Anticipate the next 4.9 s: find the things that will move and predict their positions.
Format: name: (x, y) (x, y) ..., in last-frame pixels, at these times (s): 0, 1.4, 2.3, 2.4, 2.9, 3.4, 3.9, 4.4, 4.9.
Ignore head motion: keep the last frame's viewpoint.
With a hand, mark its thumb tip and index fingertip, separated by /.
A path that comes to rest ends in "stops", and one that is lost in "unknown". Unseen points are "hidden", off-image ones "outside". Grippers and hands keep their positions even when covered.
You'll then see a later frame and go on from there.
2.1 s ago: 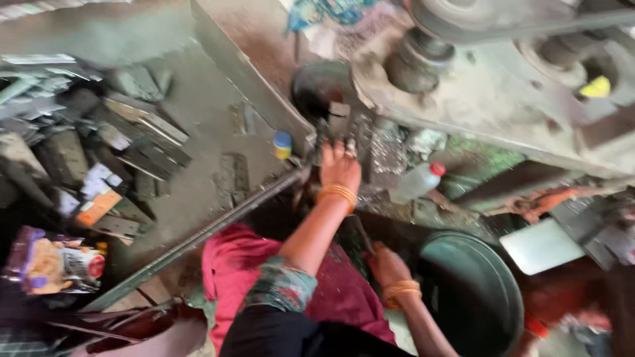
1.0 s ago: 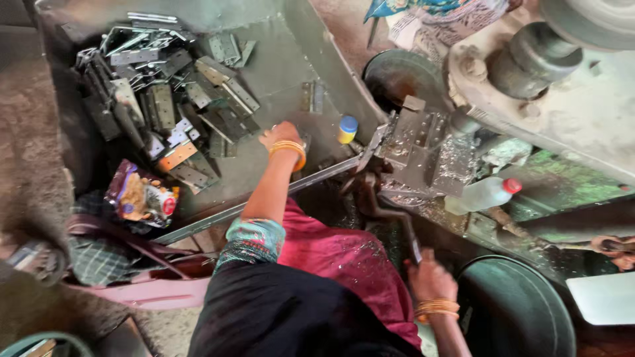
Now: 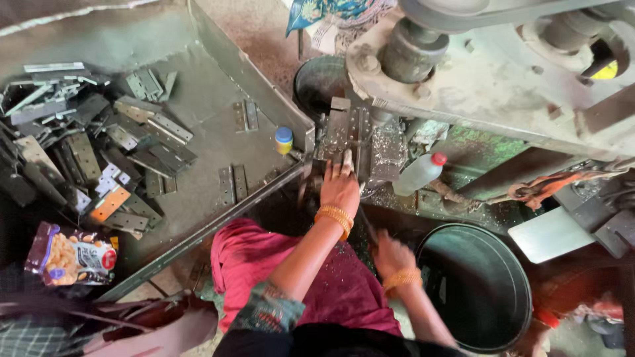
steel hinge: (349, 164) (347, 139) (341, 174) (356, 159) (352, 158) (351, 149) (352, 137) (348, 130) (349, 126)
left hand: (356, 181)/(352, 171) (350, 155)/(350, 148) (347, 184)/(352, 178) (355, 172)/(365, 158) (358, 176)/(353, 166) (355, 171)/(352, 165) (353, 167)/(349, 169) (351, 150)/(348, 140) (349, 150)/(346, 142)
right hand: (374, 243)/(384, 235) (370, 246)/(379, 240) (376, 229)/(383, 225) (377, 225)/(383, 221) (375, 226)/(384, 217) (372, 245)/(384, 244) (367, 245)/(379, 246) stops

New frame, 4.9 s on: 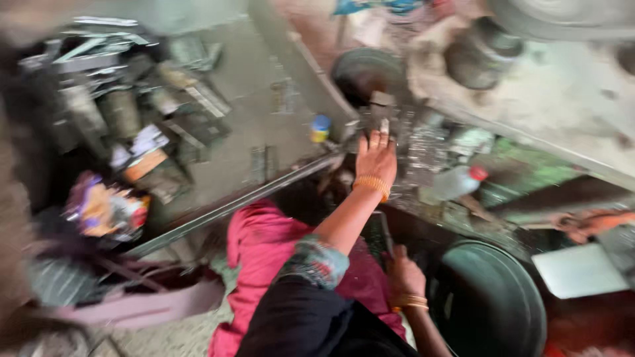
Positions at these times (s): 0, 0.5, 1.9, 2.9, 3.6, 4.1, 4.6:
bent metal lever handle: (383, 222) (381, 210) (387, 232) (383, 235) (391, 226) (396, 220) (387, 226)
steel hinge: (262, 164) (252, 152) (389, 163) (392, 138) (416, 149) (393, 147) (397, 140)
left hand: (389, 154)/(388, 146) (262, 149)/(249, 141) (391, 173)/(388, 166) (392, 154)/(390, 146) (405, 162)/(405, 155) (390, 169)/(386, 168) (396, 162)/(395, 152)
right hand: (386, 255)/(398, 251) (397, 250)/(404, 247) (398, 258)/(402, 252) (396, 259)/(404, 249) (414, 233)/(417, 228) (409, 247)/(413, 233) (395, 258)/(404, 251)

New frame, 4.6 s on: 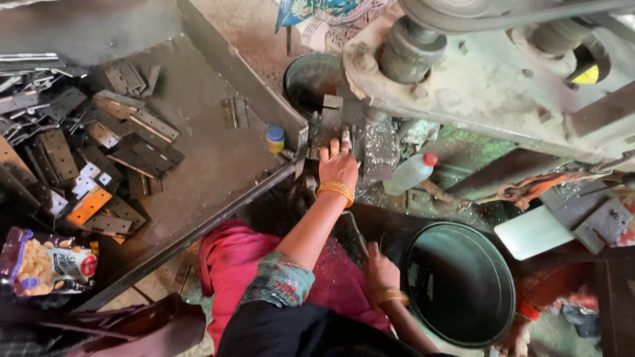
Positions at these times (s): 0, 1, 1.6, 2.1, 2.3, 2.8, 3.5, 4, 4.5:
steel hinge: (346, 139) (345, 126) (346, 126) (346, 126) (346, 126) hidden hidden hidden hidden
steel hinge: (235, 112) (235, 112) (220, 103) (264, 177) (343, 161) (349, 144) (346, 149) (346, 145) (348, 140)
left hand: (350, 159)/(348, 150) (349, 151)/(347, 139) (230, 113)/(227, 112) (257, 185)/(250, 164) (337, 175)/(334, 172) (352, 167)/(347, 163) (350, 177)/(343, 175) (349, 165)/(345, 155) (352, 161)/(351, 151)
right hand: (367, 252)/(374, 243) (365, 246)/(375, 244) (371, 248)/(380, 240) (364, 240)/(368, 240) (366, 245)/(370, 242) (369, 254)/(378, 239) (365, 249)/(375, 247) stops

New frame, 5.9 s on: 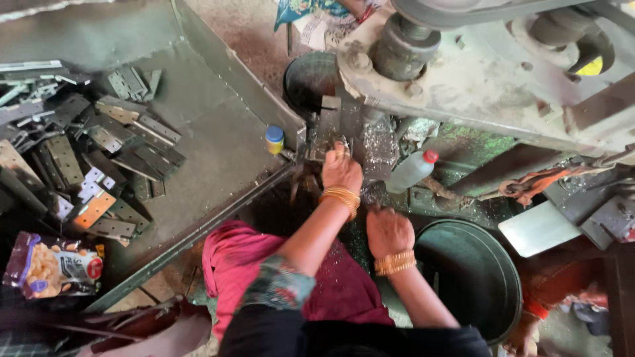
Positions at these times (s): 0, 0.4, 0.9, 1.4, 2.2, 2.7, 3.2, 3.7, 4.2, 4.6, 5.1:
bent metal lever handle: (364, 203) (361, 220) (356, 221) (359, 225) (351, 218) (355, 210) (361, 201) (377, 194) (368, 213) (362, 226) (364, 220)
steel hinge: (342, 146) (346, 147) (346, 139) (349, 136) (348, 126) (348, 126) (348, 126) (348, 126) (348, 126) hidden hidden
steel hinge: hidden hidden hidden hidden hidden hidden (211, 122) (226, 131) (349, 154) (352, 146) (351, 139)
steel hinge: hidden hidden hidden hidden hidden hidden (215, 117) (243, 143) (209, 195) stops
steel hinge: hidden hidden hidden hidden hidden hidden hidden (244, 122) (233, 173) stops
steel hinge: hidden hidden hidden hidden (123, 154) (260, 178) stops
steel hinge: hidden hidden hidden hidden hidden (86, 108) (174, 163) stops
left hand: (351, 170)/(347, 168) (349, 167)/(344, 159) (350, 159)/(345, 155) (352, 153)/(349, 142) (166, 146)/(131, 143) (168, 96)/(152, 98) (207, 116)/(203, 113) (236, 135)/(240, 131) (357, 169)/(350, 166) (355, 166)/(349, 161) (355, 162)/(350, 157)
right hand: (377, 224)/(379, 220) (366, 247)/(375, 242) (367, 246)/(375, 242) (368, 243)/(379, 241) (363, 259)/(370, 246) unknown

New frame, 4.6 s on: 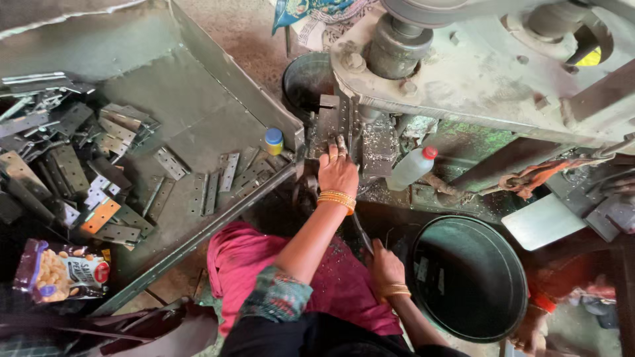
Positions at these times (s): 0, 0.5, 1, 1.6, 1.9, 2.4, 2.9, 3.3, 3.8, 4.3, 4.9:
bent metal lever handle: (358, 226) (359, 219) (365, 220) (357, 223) (361, 212) (364, 216) (364, 212) (364, 220) (354, 228) (361, 231) (363, 218)
steel hinge: (345, 147) (344, 140) (345, 142) (349, 131) (350, 154) (349, 153) (347, 156) (342, 162) (338, 154) (347, 153) (344, 130)
left hand: (348, 167)/(343, 161) (348, 162)/(344, 158) (345, 163)/(343, 158) (353, 145)/(351, 135) (355, 174)/(338, 159) (359, 168)/(354, 170) (349, 171)/(348, 164) (342, 168)/(345, 155) (344, 173)/(344, 161) (348, 159)/(347, 152) (344, 157)/(342, 150)
right hand: (365, 243)/(376, 240) (366, 241)/(379, 240) (369, 247)/(380, 244) (369, 252)/(379, 246) (379, 234)/(379, 223) (377, 230)/(379, 221) (372, 234)/(381, 222) (368, 236)/(379, 221) (365, 255)/(372, 247) (366, 249)/(376, 247) (369, 248)/(380, 243)

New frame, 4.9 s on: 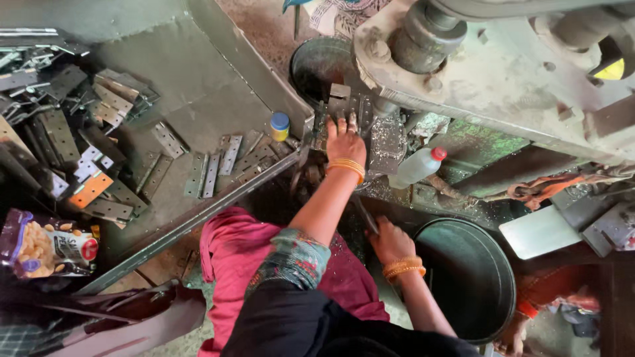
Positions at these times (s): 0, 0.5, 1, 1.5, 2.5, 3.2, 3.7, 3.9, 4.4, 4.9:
bent metal lever handle: (363, 211) (349, 202) (359, 206) (363, 218) (359, 219) (353, 218) (360, 207) (366, 214) (367, 206) (355, 222)
steel hinge: (202, 175) (202, 175) (200, 157) (354, 161) (352, 138) (352, 124) (345, 167) (372, 138) (347, 141) (349, 149)
left hand: (351, 148)/(349, 141) (275, 159)/(272, 158) (201, 172)/(194, 160) (361, 185)/(356, 170) (356, 153)/(353, 150) (356, 144)/(353, 136) (347, 178)/(353, 170) (374, 153)/(369, 150) (355, 164)/(350, 162) (360, 166)/(353, 152)
right hand: (366, 242)/(377, 237) (360, 235)/(375, 226) (359, 230)/(375, 221) (361, 237)/(375, 220) (362, 238)/(374, 237) (366, 243)/(376, 238) (379, 227)/(381, 216) (377, 228)/(380, 220) (375, 222)/(383, 215) (363, 251)/(373, 246)

